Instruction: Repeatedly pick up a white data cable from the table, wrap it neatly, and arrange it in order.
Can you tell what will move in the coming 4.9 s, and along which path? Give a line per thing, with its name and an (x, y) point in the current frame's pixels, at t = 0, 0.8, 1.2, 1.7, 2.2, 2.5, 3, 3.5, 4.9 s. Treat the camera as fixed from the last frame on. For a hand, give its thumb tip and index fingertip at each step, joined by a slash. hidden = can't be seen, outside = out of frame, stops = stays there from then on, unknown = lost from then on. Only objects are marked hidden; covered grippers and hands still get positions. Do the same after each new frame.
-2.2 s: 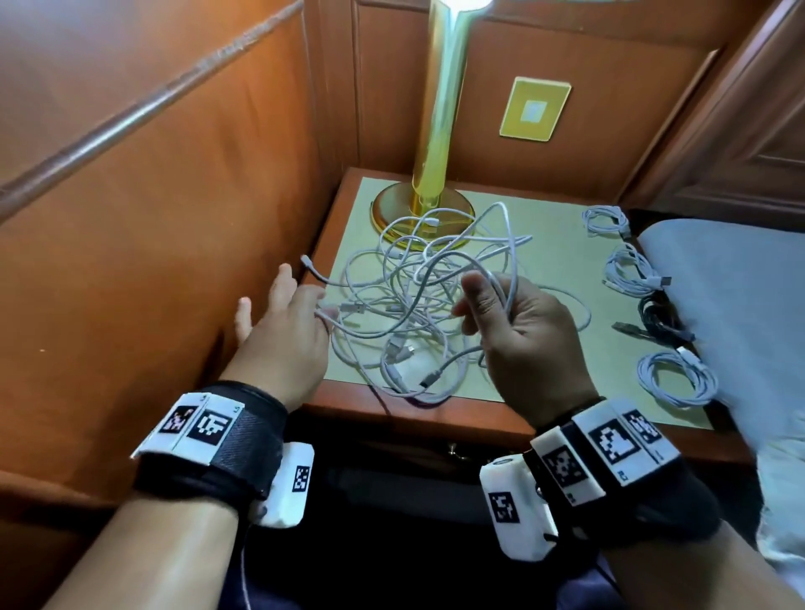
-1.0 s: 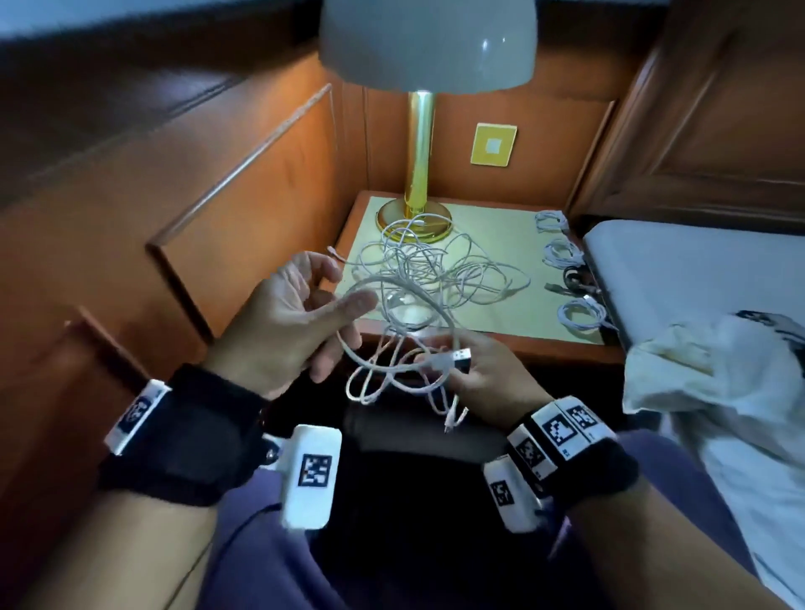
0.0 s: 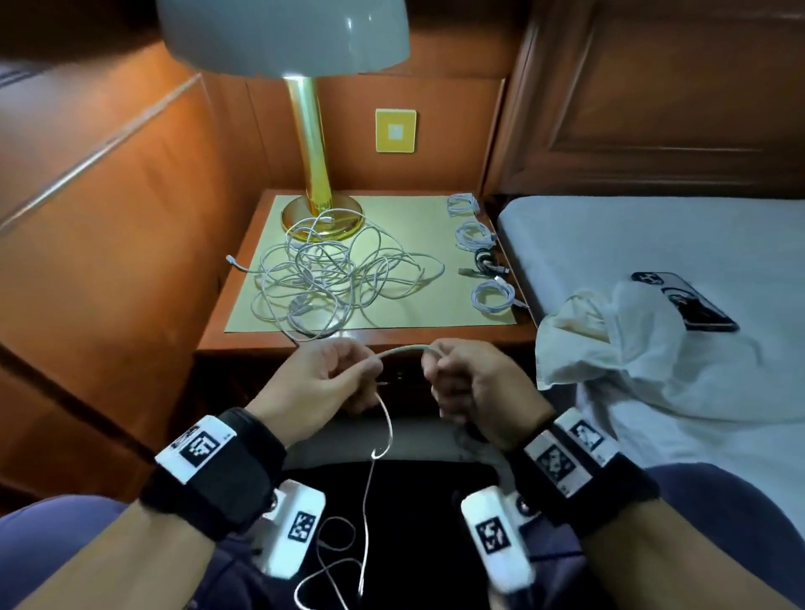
white data cable: (400, 352) (415, 383) (405, 394) (397, 386) (400, 394) (404, 392) (407, 388) (406, 371) (396, 403)
left hand: (374, 361)/(379, 372) (391, 375)/(402, 355) (386, 376)/(387, 388) (380, 362)/(388, 369) (388, 370)/(397, 385) (388, 368)/(399, 385) (388, 368)/(384, 378) (377, 359)/(376, 367) (378, 356)/(380, 358)
right hand: (441, 368)/(434, 374) (433, 383)/(422, 413) (437, 390)/(401, 398) (415, 398)/(415, 363) (405, 386)/(424, 395) (408, 376)/(434, 388) (414, 368)/(444, 373) (431, 353)/(421, 364) (415, 378)/(396, 393)

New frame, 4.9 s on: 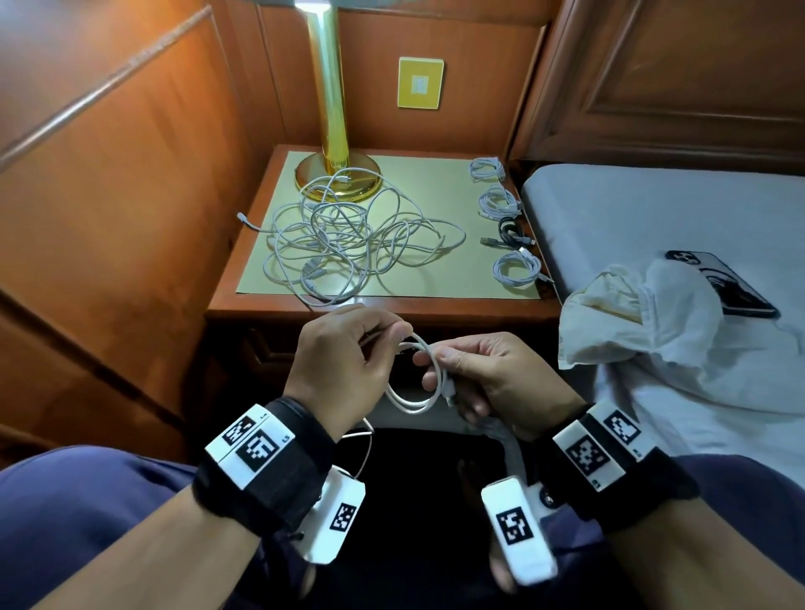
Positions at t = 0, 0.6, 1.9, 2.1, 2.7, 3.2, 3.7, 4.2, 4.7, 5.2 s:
white data cable: (416, 375) (432, 359) (501, 282) (466, 302) (422, 364) (441, 359) (432, 348) (441, 341) (433, 344) (498, 309)
left hand: (400, 325)/(401, 327) (400, 325)/(413, 309) (363, 325)/(375, 326) (417, 353)/(432, 356) (398, 315)/(409, 312) (395, 325)/(390, 324) (422, 325)/(416, 334) (421, 343)/(420, 321) (423, 348)/(404, 343) (412, 338)/(395, 352)
right hand: (437, 350)/(417, 364) (451, 332)/(430, 350) (525, 281)/(505, 290) (477, 310)/(464, 307) (442, 340)/(429, 362) (458, 326)/(455, 354) (450, 316)/(453, 358) (451, 312)/(443, 343) (444, 323)/(444, 343) (522, 280)/(517, 306)

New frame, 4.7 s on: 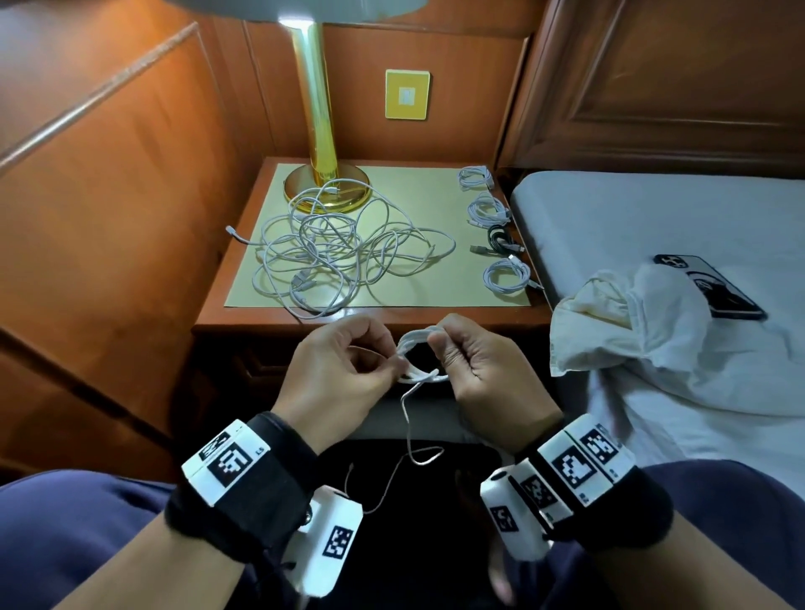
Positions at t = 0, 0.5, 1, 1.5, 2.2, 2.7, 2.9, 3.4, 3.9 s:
white data cable: (421, 356) (485, 320) (572, 282) (526, 294) (444, 329) (482, 310) (452, 324) (484, 302) (467, 320)
left hand: (411, 361)/(392, 356) (398, 352)/(382, 365) (328, 303)/(313, 321) (298, 299)/(267, 297) (453, 395)/(432, 409) (420, 362)/(405, 355) (405, 342)/(417, 323) (392, 365)/(402, 368) (332, 347)/(333, 353)
right hand: (431, 334)/(432, 355) (509, 290)/(504, 316) (610, 254)/(590, 280) (550, 275)/(538, 295) (470, 303)/(469, 340) (507, 287)/(503, 321) (483, 297)/(479, 328) (511, 287)/(492, 306) (505, 292)/(475, 319)

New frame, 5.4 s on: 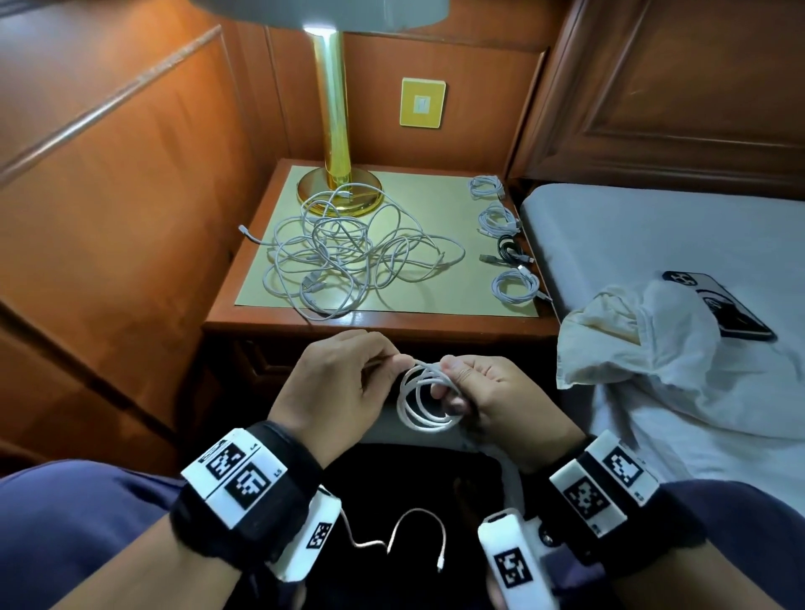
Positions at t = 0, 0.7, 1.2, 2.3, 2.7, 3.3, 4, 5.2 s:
white data cable: (428, 396) (433, 381) (423, 389) (434, 356) (436, 388) (473, 359) (459, 340) (445, 401)
left hand: (406, 357)/(399, 363) (420, 359)/(429, 353) (407, 342)/(408, 353) (426, 390)/(436, 395) (390, 343)/(395, 342) (337, 321)/(348, 316) (431, 412)/(448, 424) (409, 375)/(406, 372)
right hand: (445, 355)/(437, 399) (462, 337)/(452, 371) (439, 347)/(447, 381) (444, 351)/(450, 377) (446, 349)/(452, 395) (493, 315)/(503, 350) (469, 345)/(455, 344) (445, 368)/(447, 400)

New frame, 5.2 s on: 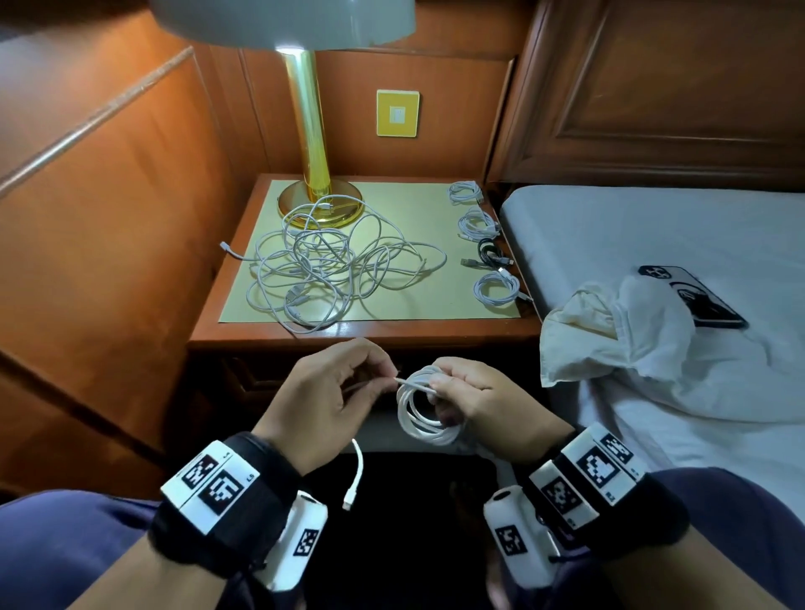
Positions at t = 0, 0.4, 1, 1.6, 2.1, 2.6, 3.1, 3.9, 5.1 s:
white data cable: (428, 406) (419, 403) (415, 387) (399, 376) (421, 368) (422, 378) (408, 381) (407, 387) (433, 345)
left hand: (392, 383)/(388, 380) (392, 368)/(392, 373) (407, 385)/(414, 391) (390, 379)/(372, 376) (394, 371)/(392, 367) (382, 391)/(402, 383) (406, 389)/(396, 370) (422, 382)/(368, 376) (416, 392)/(415, 388)
right hand: (426, 374)/(430, 405) (422, 361)/(436, 403) (425, 348)/(413, 384) (409, 352)/(412, 380) (442, 331)/(422, 365) (436, 342)/(433, 382) (425, 343)/(419, 380) (419, 346)/(407, 377) (463, 317)/(454, 358)

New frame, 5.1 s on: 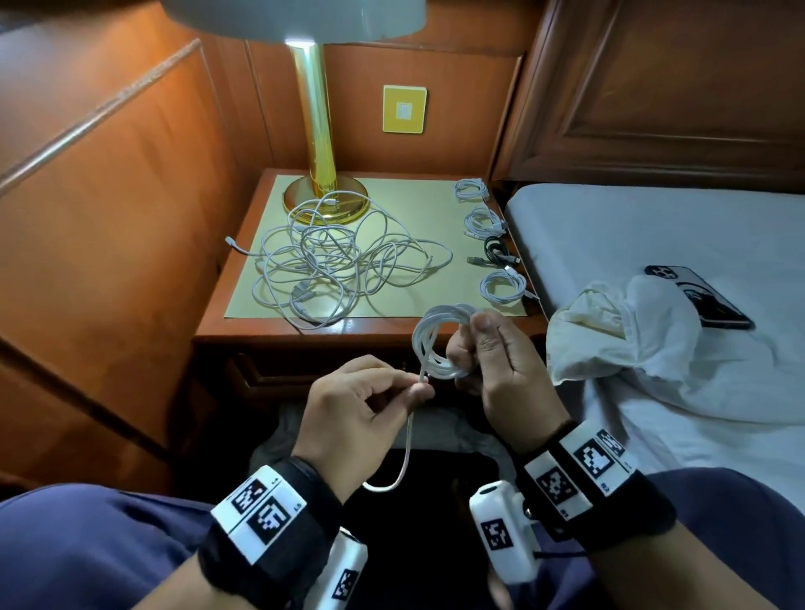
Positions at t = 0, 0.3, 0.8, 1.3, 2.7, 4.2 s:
white data cable: (444, 342) (419, 353) (416, 355) (404, 369) (458, 307) (404, 375)
left hand: (427, 389)/(425, 385) (411, 374)/(420, 369) (418, 364)/(422, 360) (408, 370)/(398, 394) (397, 391)/(384, 387) (402, 363)/(406, 369)
right hand: (475, 315)/(465, 356) (451, 326)/(439, 364) (440, 336)/(431, 366) (424, 350)/(422, 379) (477, 308)/(463, 324) (418, 371)/(408, 377)

